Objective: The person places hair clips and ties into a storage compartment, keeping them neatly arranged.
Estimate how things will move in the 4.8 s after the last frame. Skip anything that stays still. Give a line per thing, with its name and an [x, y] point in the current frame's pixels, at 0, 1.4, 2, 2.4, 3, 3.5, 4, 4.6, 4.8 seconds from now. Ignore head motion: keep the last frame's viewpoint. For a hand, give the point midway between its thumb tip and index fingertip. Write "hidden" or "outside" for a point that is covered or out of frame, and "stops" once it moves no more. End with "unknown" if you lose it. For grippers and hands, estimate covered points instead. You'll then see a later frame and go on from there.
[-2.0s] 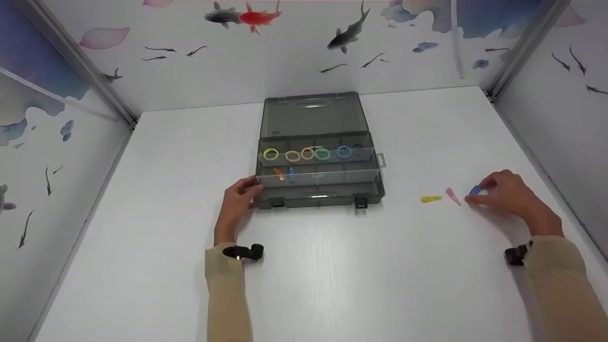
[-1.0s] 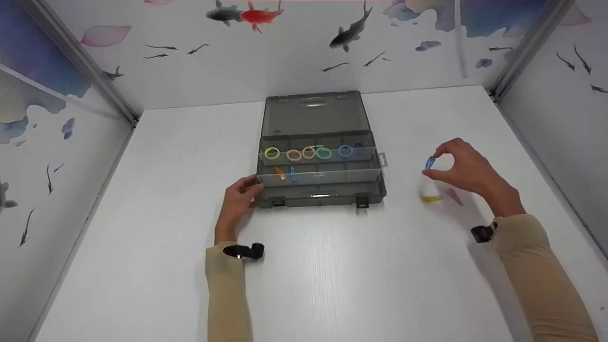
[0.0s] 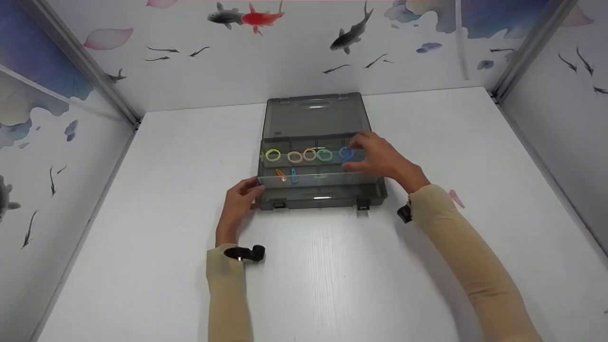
blue hair clip: [348, 155] [304, 168] [300, 174] stops
right hand: [351, 161] [310, 172] [314, 168] [339, 166] [391, 180] [441, 180] [460, 198] stops

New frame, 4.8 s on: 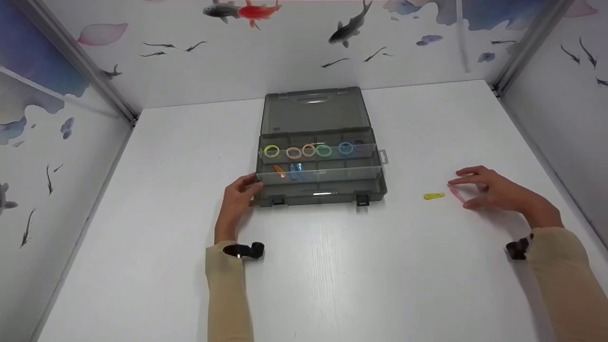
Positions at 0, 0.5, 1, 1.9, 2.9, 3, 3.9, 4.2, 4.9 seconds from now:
right hand: [458, 197] [459, 198] [464, 197] [463, 199] [469, 188] [468, 189] [458, 185] [468, 187] [465, 189]

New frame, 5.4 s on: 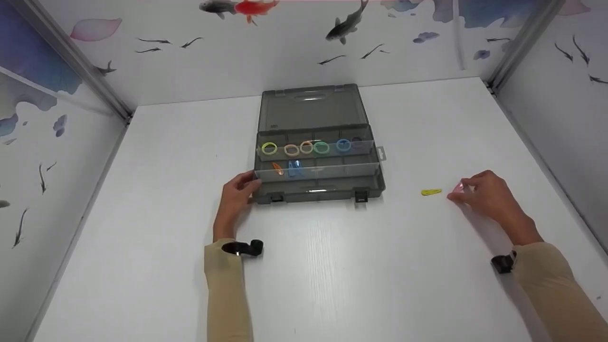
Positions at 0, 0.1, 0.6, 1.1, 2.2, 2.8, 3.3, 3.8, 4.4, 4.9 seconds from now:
pink hair clip: [457, 189] [457, 189] [457, 188] [433, 165] [333, 149] [311, 158] [311, 164] stops
right hand: [458, 190] [458, 191] [458, 191] [434, 169] [336, 155] [315, 162] [314, 164] [314, 163] [327, 154] [383, 164]

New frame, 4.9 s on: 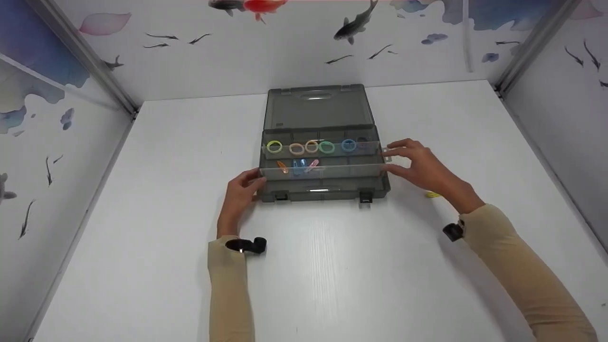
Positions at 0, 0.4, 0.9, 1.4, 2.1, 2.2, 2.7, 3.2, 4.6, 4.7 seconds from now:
right hand: [388, 165] [428, 167] [442, 191] [441, 199] [438, 196] [442, 194] [448, 190] [441, 192] [436, 195] [436, 196]

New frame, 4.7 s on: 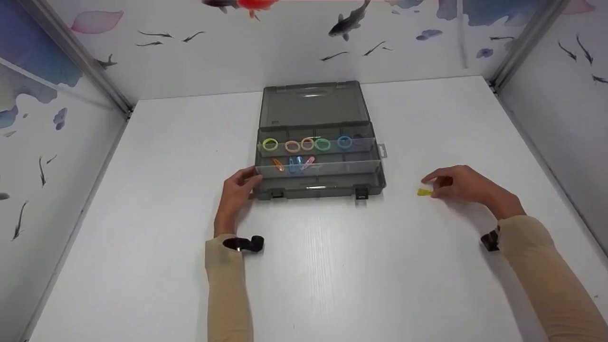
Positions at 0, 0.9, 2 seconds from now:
yellow hair clip: [426, 192] [412, 165] [369, 149]
right hand: [432, 192] [413, 166] [370, 144]

